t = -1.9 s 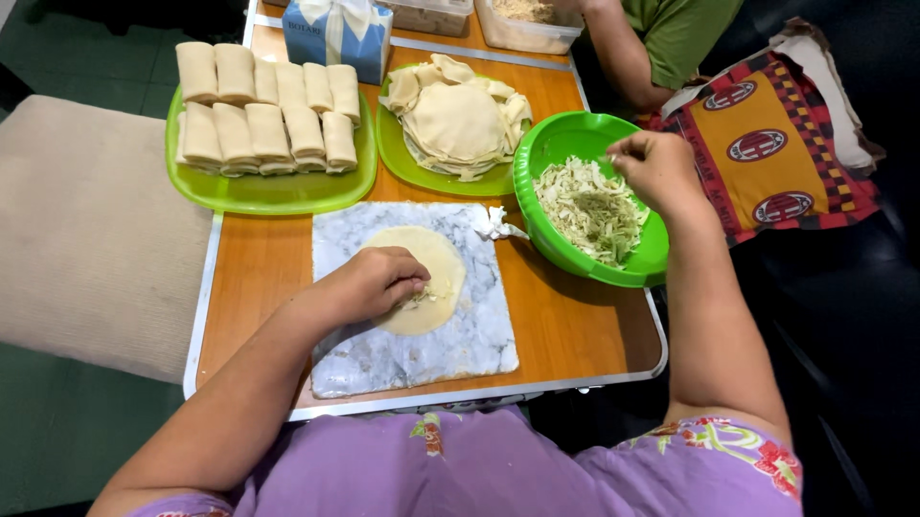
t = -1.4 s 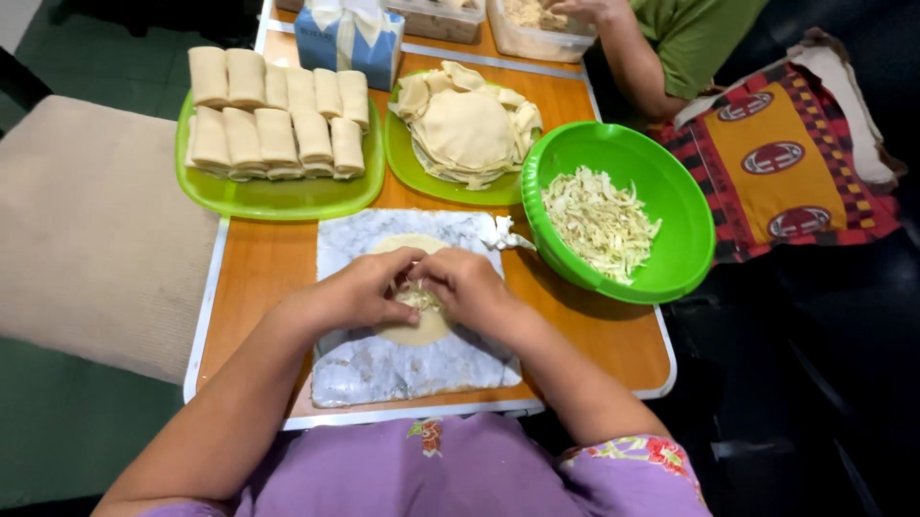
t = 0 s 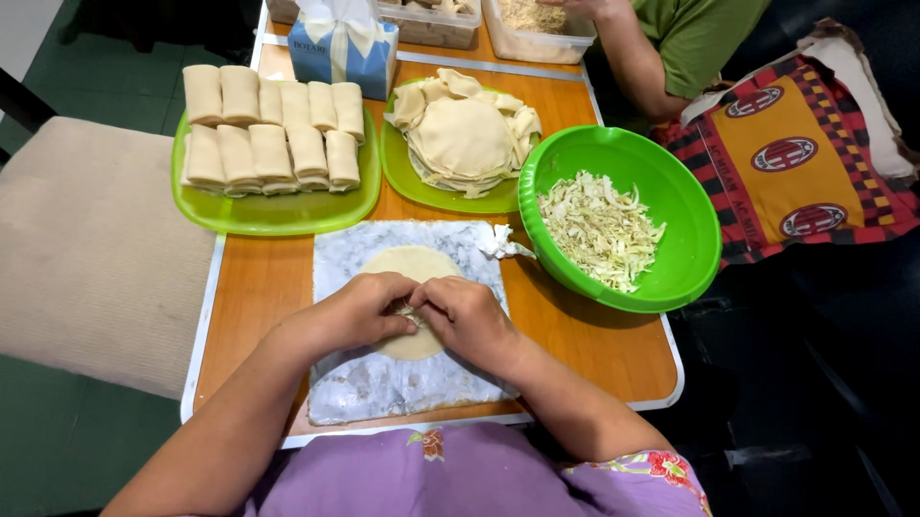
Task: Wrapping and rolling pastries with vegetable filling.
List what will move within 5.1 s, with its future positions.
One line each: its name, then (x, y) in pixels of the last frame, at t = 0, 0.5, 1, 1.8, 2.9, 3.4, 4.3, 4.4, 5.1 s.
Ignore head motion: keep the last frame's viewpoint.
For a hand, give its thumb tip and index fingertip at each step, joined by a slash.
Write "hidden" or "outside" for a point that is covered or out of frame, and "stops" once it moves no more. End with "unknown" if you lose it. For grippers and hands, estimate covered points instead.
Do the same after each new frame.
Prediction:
portion of shredded vegetable filling: (411, 313) (414, 314) (405, 326) (400, 315) (397, 319) (395, 323) (392, 327) stops
left hand: (412, 329)/(419, 300) (407, 335)/(419, 306) (400, 308)/(407, 294) (404, 337)/(414, 306) (388, 337)/(392, 304) (380, 337)/(385, 315) (372, 334)/(376, 313) (372, 335)/(379, 310) (377, 343)/(390, 317)
right hand: (419, 308)/(420, 302) (575, 209)/(575, 206) (595, 217)/(620, 223) (423, 320)/(426, 298) (431, 331)/(426, 306) (418, 324)/(421, 316) (394, 354)/(389, 309) (401, 357)/(399, 323) (398, 359)/(403, 363)

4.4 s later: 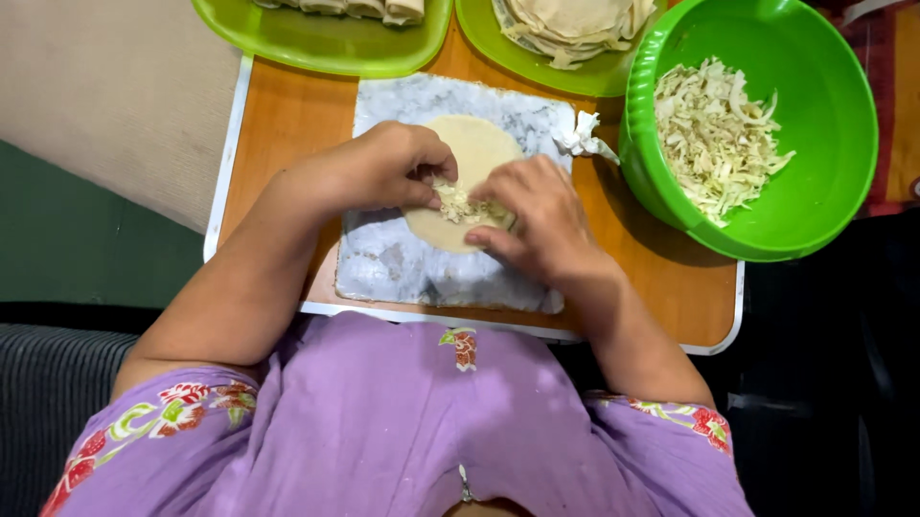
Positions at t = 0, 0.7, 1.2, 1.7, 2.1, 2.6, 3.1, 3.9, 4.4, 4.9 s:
round pastry wrapper: (463, 181) (466, 183) (463, 181) (456, 170) (458, 167) (457, 169) (463, 170) (454, 167) (456, 167) (455, 153)
left hand: (435, 207)/(447, 180) (440, 218)/(459, 192) (436, 219)/(448, 212) (448, 233)/(441, 196) (442, 189)/(449, 177) (435, 178)/(449, 179) (442, 196)/(463, 183) (471, 243)/(487, 214) (481, 234)/(493, 201) (489, 197)/(505, 160)
right hand: (466, 241)/(473, 202) (462, 242)/(468, 248) (459, 247)/(468, 253) (464, 191)/(466, 187) (466, 176)/(468, 168) (471, 181)/(465, 174) (470, 188)/(475, 181) (509, 241)/(507, 211) (504, 223)/(509, 217) (496, 211)/(504, 212)

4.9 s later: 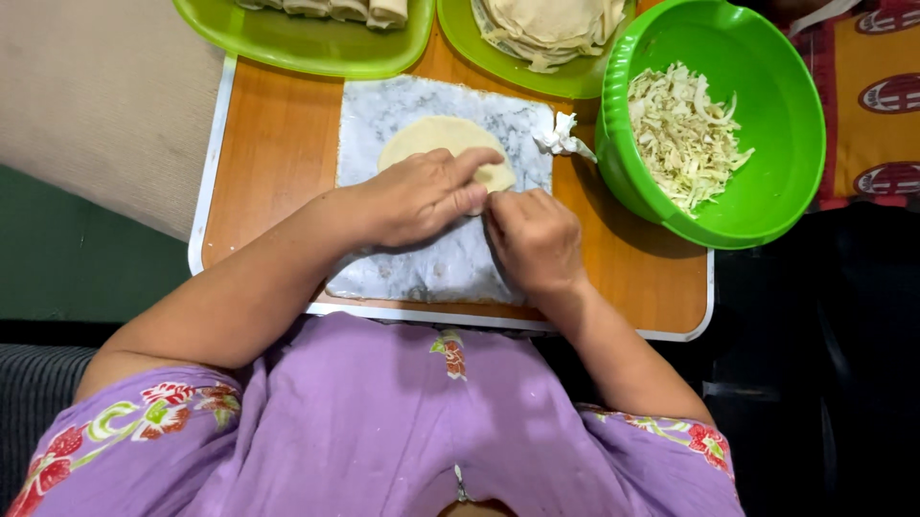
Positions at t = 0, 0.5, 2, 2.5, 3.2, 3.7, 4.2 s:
left hand: (482, 196)/(497, 162) (471, 150)/(489, 121) (471, 156)/(515, 147) (482, 132)/(483, 124) (442, 161)/(465, 151) (452, 173)/(456, 161) (455, 149)/(487, 136)
right hand: (488, 212)/(496, 213) (466, 218)/(467, 206) (446, 217)/(445, 203) (452, 214)/(449, 199) (447, 216)/(443, 193) (446, 216)/(440, 195) (450, 208)/(436, 182)

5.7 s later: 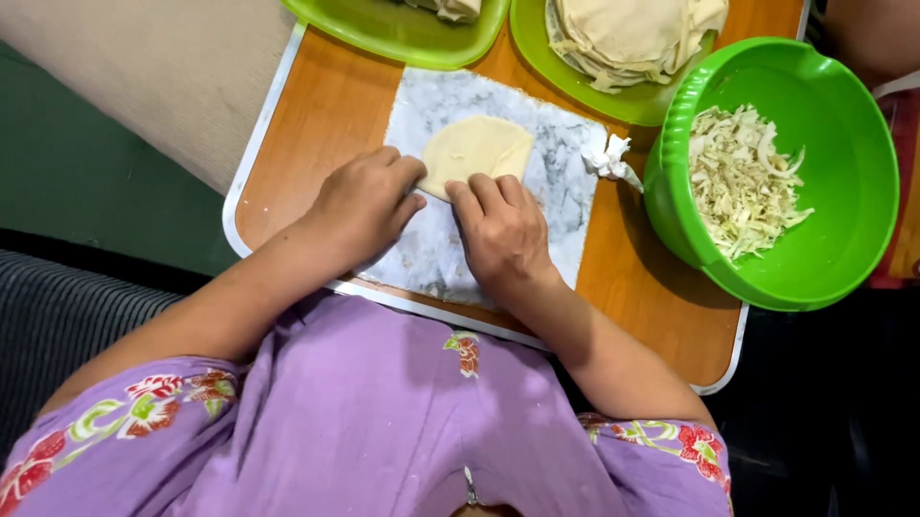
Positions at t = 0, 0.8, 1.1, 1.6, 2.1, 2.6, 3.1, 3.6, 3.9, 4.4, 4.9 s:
round pastry wrapper: (474, 158) (486, 162) (492, 166) (493, 169) (497, 170) (501, 167) (501, 173) (504, 184) (505, 179) (508, 169) (509, 163)
left hand: (421, 202)/(419, 179) (453, 184)/(449, 178) (457, 199)/(458, 192) (461, 205)/(484, 185) (473, 213)/(485, 195) (473, 217)/(507, 189) (484, 209)/(499, 196) (469, 245)/(497, 213) (475, 223)/(499, 204) (490, 187)/(508, 166) (497, 160)/(506, 133)
right hand: (464, 212)/(451, 183) (476, 205)/(482, 155) (500, 199)/(498, 144) (520, 204)/(515, 123) (502, 200)/(505, 157) (504, 202)/(507, 173) (505, 210)/(512, 187) (498, 257)/(512, 213) (516, 232)/(517, 212) (526, 193)/(524, 178) (533, 167)/(535, 147)

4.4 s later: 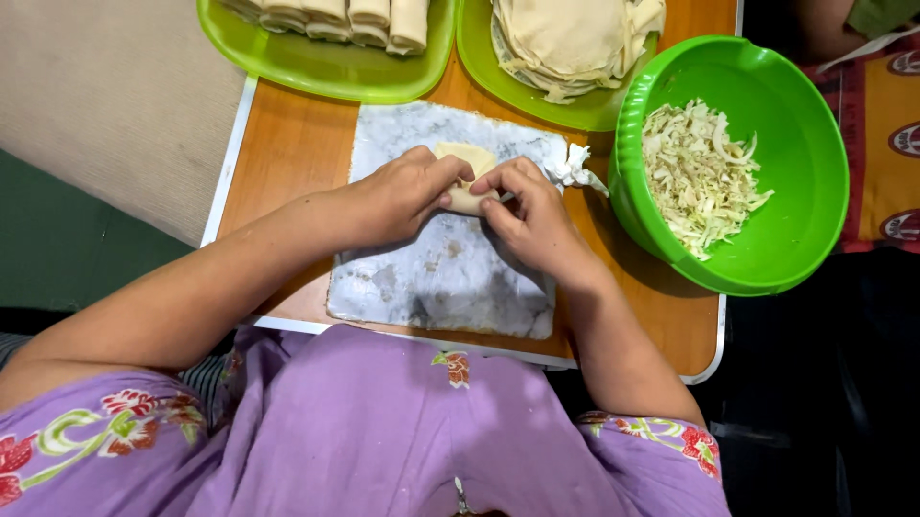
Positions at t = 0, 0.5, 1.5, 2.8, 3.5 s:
round pastry wrapper: (466, 182) (467, 177) (468, 172) (443, 192) (450, 183)
left hand: (451, 201)/(466, 179) (454, 175)/(459, 149) (450, 212)/(452, 186) (425, 179)/(424, 174) (434, 200)/(444, 167)
right hand: (486, 203)/(483, 189) (491, 177)/(491, 159) (469, 214)/(473, 184) (466, 189)/(469, 180) (465, 201)/(462, 174)

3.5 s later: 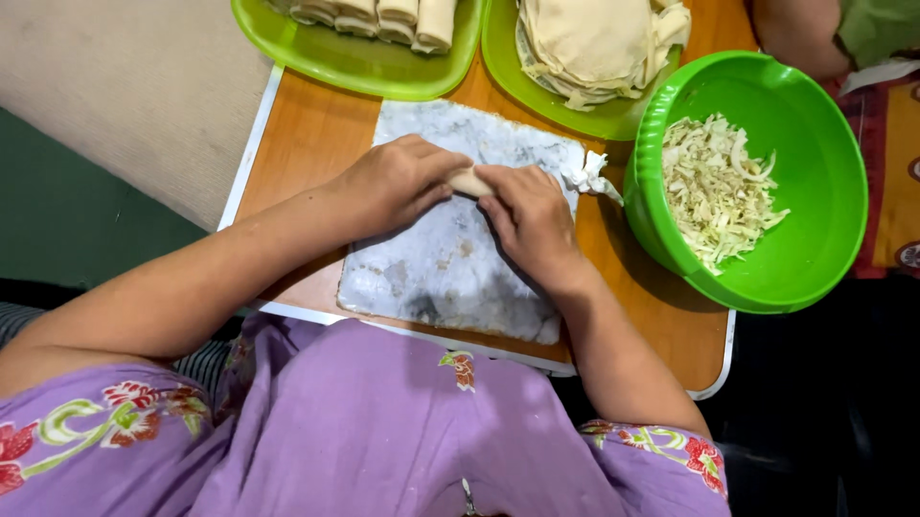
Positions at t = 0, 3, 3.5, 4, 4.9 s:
right hand: (481, 201)/(481, 174) (518, 196)/(517, 175) (524, 191)/(526, 169) outside (900, 79)/outside

